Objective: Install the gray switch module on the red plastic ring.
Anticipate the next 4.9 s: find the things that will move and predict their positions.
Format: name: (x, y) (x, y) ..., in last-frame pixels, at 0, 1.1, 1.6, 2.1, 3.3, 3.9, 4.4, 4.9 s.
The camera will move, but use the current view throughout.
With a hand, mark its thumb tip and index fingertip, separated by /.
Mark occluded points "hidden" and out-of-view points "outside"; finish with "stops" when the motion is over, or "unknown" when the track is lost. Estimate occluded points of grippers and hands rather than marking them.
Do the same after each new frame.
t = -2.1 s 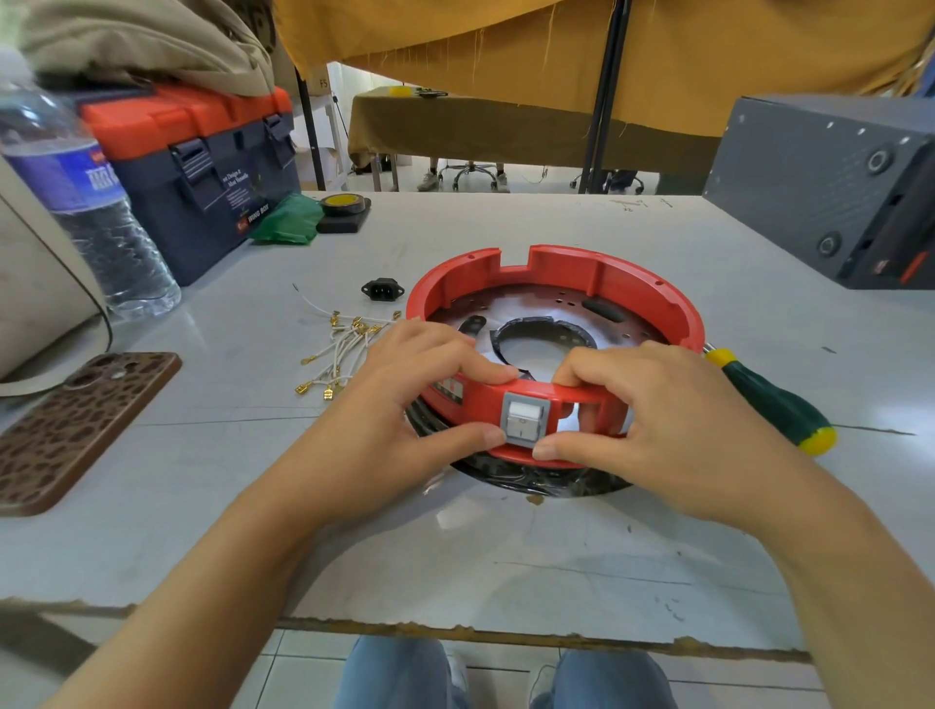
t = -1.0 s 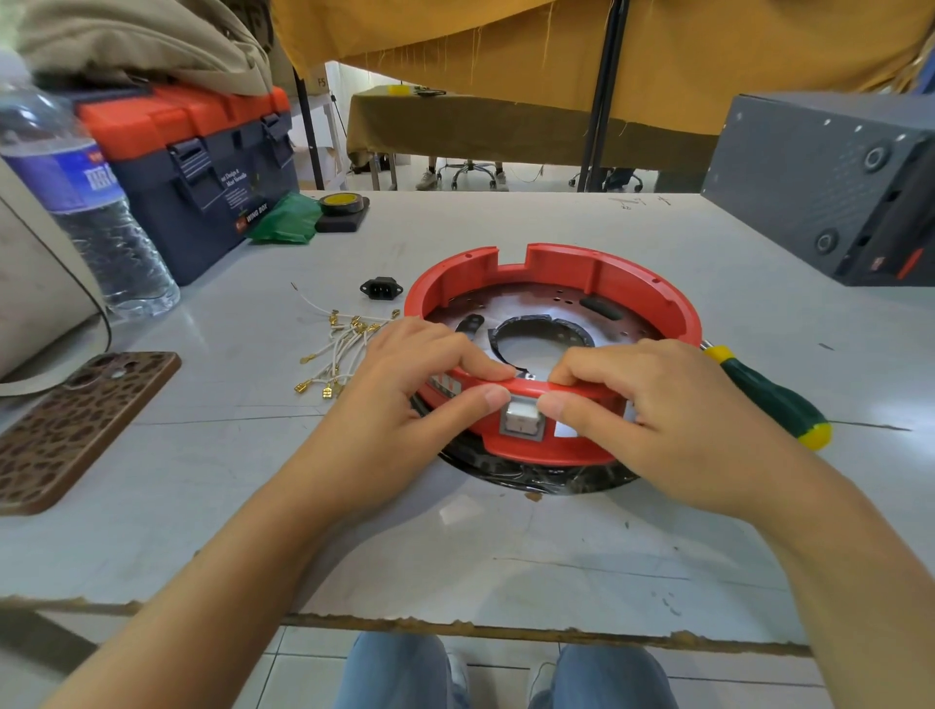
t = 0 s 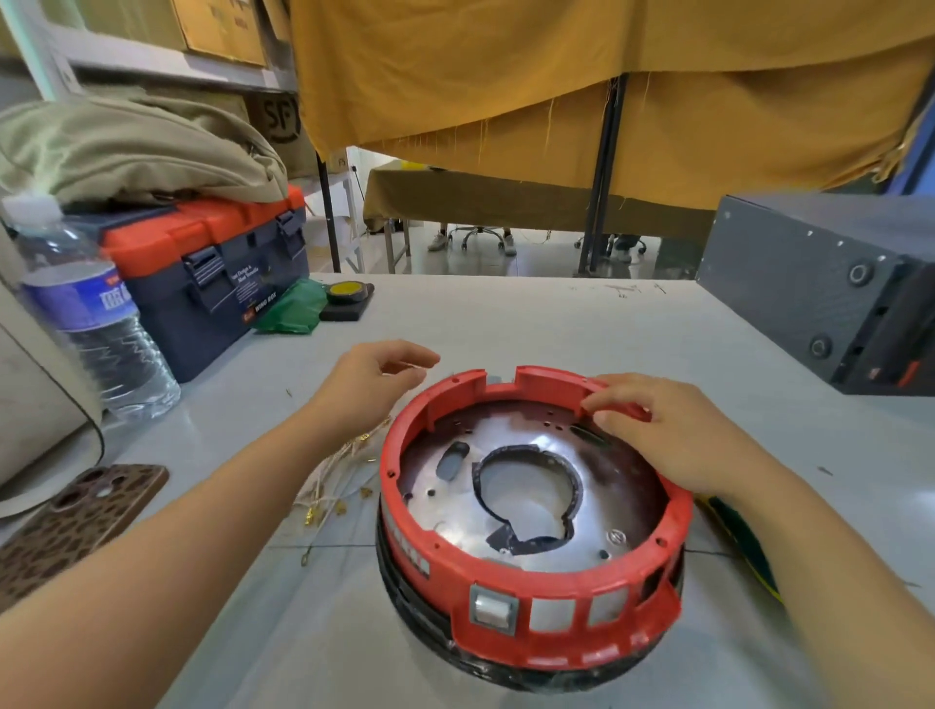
gray switch module: hidden (413, 342) (481, 452) (415, 505) (523, 597) (524, 591) (524, 597) (525, 587)
left hand: (425, 369)/(440, 359) (431, 356)/(428, 320) (504, 490)/(504, 411) (451, 547)/(441, 464) (532, 604)/(519, 553) (541, 637)/(519, 524) (516, 622)/(512, 516) (521, 610)/(520, 550)
right hand: (591, 414)/(572, 411) (613, 371)/(620, 409) (555, 566)/(551, 516) (543, 561)/(531, 534) (522, 601)/(515, 540) (519, 602)/(521, 551) (522, 652)/(521, 568) (523, 621)/(518, 548)

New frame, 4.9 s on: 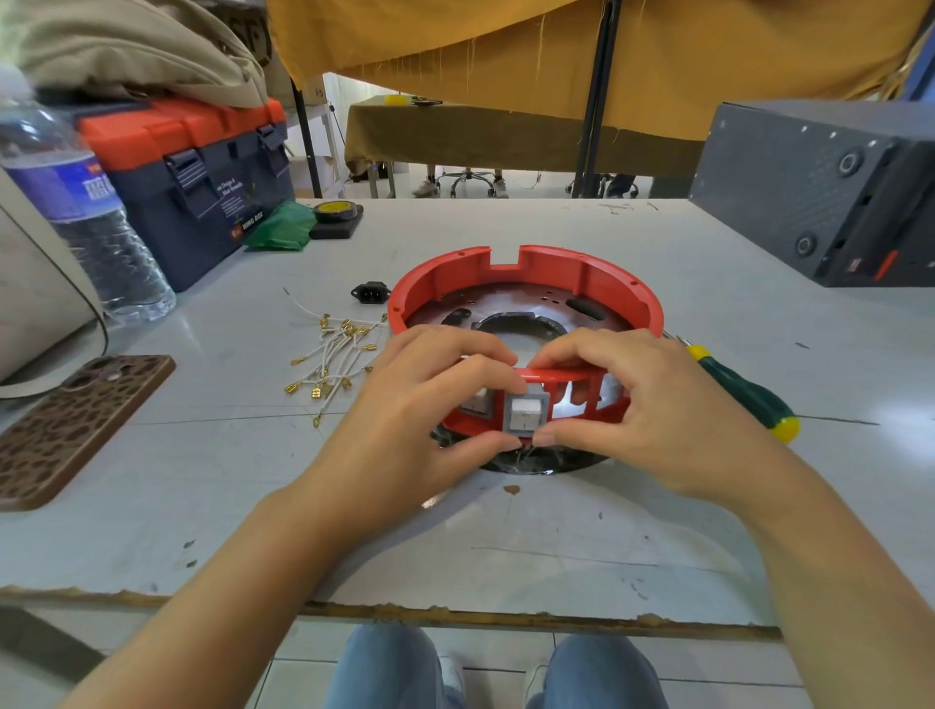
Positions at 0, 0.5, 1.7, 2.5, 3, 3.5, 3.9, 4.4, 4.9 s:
red plastic ring on metal base: (526, 348) (526, 346) (527, 346) (526, 346) (528, 347) (526, 348) (527, 348) (529, 355) (519, 381)
left hand: (522, 431)/(520, 384) (515, 391)/(522, 348) (512, 381)/(528, 362) (512, 375)/(527, 365) (510, 422)/(519, 366) (511, 411)/(512, 368) (511, 410)/(512, 367) (511, 361)/(503, 385) (505, 266)/(510, 273)
right hand: (524, 438)/(519, 375) (523, 432)/(524, 381) (539, 386)/(539, 384) (536, 381)/(539, 384) (532, 429)/(536, 380) (528, 421)/(539, 374) (530, 420)/(549, 374) (555, 373)/(547, 376) (590, 289)/(574, 253)

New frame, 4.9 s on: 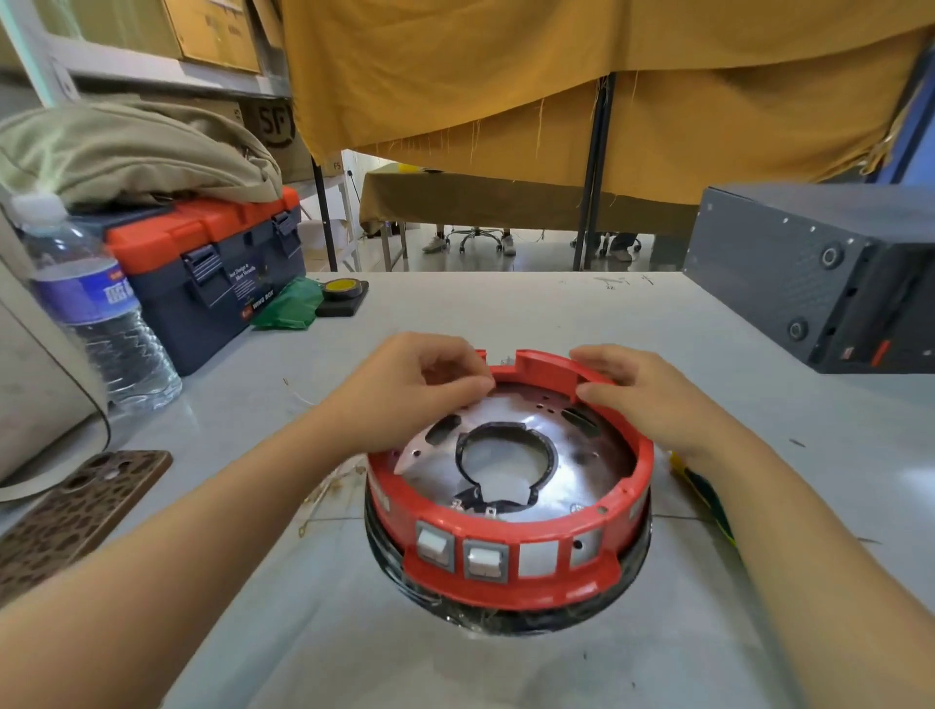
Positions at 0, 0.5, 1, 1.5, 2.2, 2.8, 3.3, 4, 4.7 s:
gray switch module: hidden (489, 367) (474, 342) (480, 349) (490, 444) (467, 503) (510, 559) (509, 545) (515, 546)
left hand: (489, 377)/(494, 384) (467, 361)/(488, 347) (481, 351)/(485, 332) (491, 368)/(494, 326) (509, 468)/(514, 407) (489, 532)/(473, 455) (524, 586)/(518, 520) (512, 564)/(501, 522) (505, 523)/(494, 481)
right hand: (577, 388)/(561, 351) (594, 398)/(560, 359) (590, 389)/(567, 364) (588, 368)/(583, 377) (543, 527)/(523, 499) (525, 501)/(515, 490) (535, 478)/(510, 489) (527, 507)/(510, 490) (529, 534)/(513, 494)

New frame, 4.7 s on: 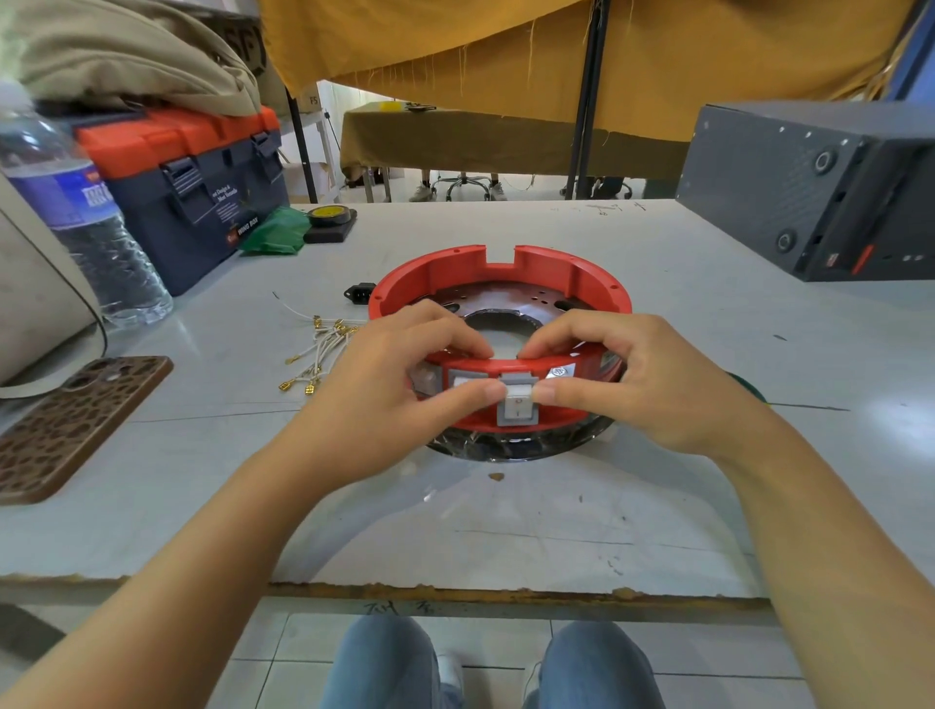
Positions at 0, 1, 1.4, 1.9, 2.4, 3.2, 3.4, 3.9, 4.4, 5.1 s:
left hand: (508, 380)/(496, 352) (503, 368)/(516, 350) (505, 367)/(520, 357) (505, 366)/(520, 364) (504, 368)/(518, 366) (504, 370)/(521, 365) (505, 372)/(520, 366) (525, 425)/(506, 375) (514, 415)/(506, 370) (511, 378)/(518, 361)

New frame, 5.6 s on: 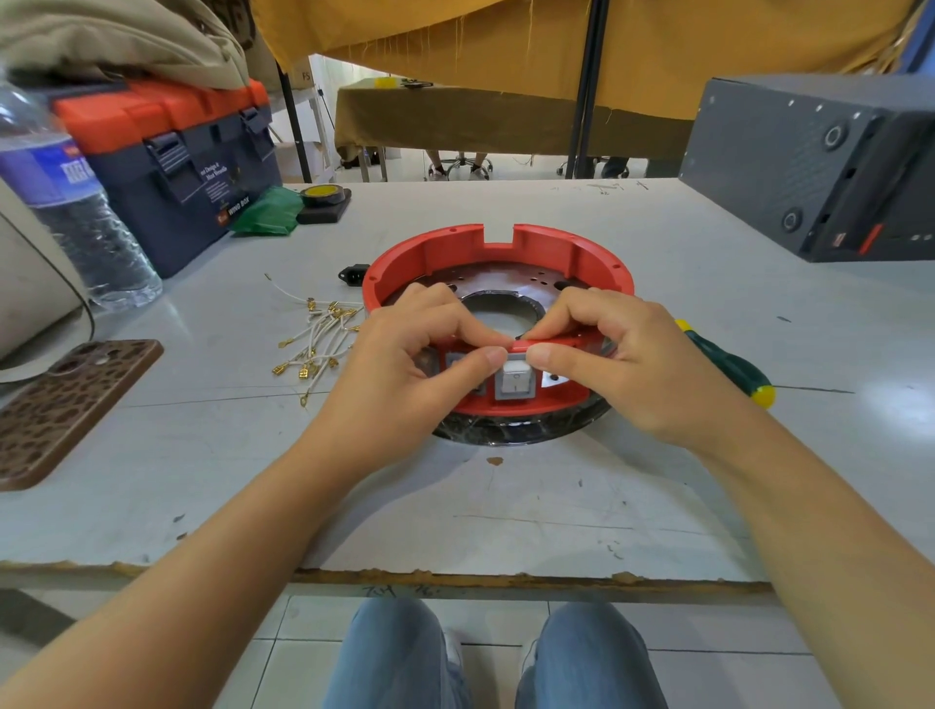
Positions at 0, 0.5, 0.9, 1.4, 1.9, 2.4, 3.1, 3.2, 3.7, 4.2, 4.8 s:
red plastic ring on metal base: (498, 326) (499, 327) (498, 327) (499, 331) (499, 342) (499, 359) (499, 356) (498, 356) (507, 334) (504, 329) (501, 320)
gray switch module: (514, 377) (514, 375) (513, 373) (502, 361) stops
gray switch module: hidden hidden hidden hidden hidden hidden (514, 229) (515, 214) (510, 227) (490, 290) (518, 379)
left hand: (505, 347)/(515, 347) (505, 393)/(512, 342) (500, 387)/(506, 345) (509, 355)/(506, 358) (477, 234)/(490, 229) (503, 234)/(525, 240) (515, 234)/(525, 226) (520, 226)/(529, 214) (529, 248)/(540, 202) (528, 313)/(537, 257) (519, 397)/(533, 345)
right hand: (522, 348)/(522, 351) (520, 397)/(523, 344) (523, 387)/(526, 345) (537, 338)/(524, 334) (582, 257)/(570, 219) (598, 264)/(571, 233) (595, 263)/(570, 240) (596, 264)/(577, 253) (567, 310)/(546, 285) (571, 345)/(571, 340) (535, 312)/(516, 332)

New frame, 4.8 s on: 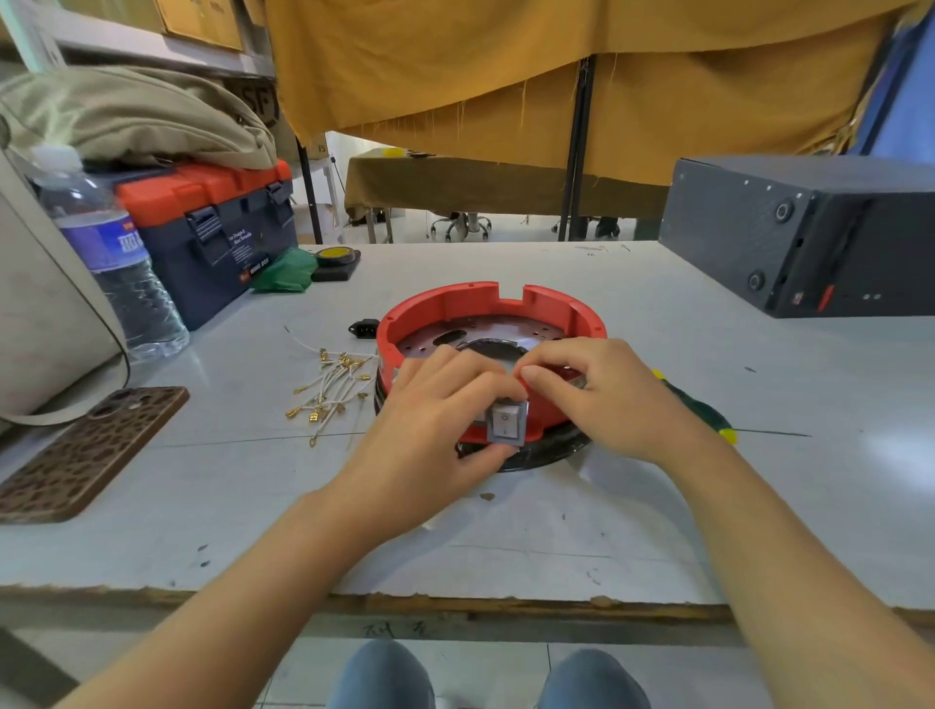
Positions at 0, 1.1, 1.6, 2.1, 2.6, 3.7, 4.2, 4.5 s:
left hand: (508, 437)/(519, 392) (524, 421)/(510, 370) (516, 428)/(503, 374) (515, 429)/(512, 387) (517, 396)/(515, 378) (507, 386)/(508, 382) (509, 380)/(507, 385) (506, 398)/(510, 381)
right hand: (522, 363)/(505, 380) (514, 414)/(501, 380) (521, 421)/(511, 382) (526, 427)/(513, 386) (527, 416)/(512, 379) (530, 391)/(517, 380) (528, 387)/(521, 380) (531, 407)/(519, 379)

